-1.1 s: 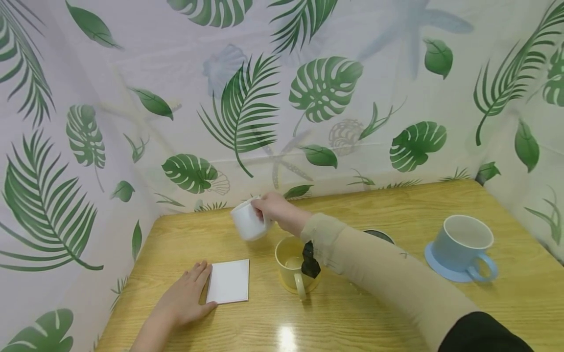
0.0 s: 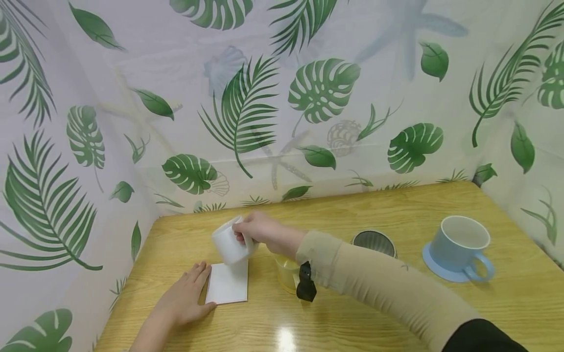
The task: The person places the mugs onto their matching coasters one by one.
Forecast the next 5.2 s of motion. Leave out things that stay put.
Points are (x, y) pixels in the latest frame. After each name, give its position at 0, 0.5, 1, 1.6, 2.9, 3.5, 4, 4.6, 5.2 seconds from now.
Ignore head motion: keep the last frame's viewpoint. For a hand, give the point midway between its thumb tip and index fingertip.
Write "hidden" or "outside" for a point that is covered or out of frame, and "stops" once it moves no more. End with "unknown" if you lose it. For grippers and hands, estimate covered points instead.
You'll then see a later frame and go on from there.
white mug: (232, 242) (224, 251) (222, 256) (222, 258) (221, 268) (221, 268) (221, 268) (221, 268) hidden
right hand: (249, 228) (242, 242) (238, 250) (235, 255) (232, 286) stops

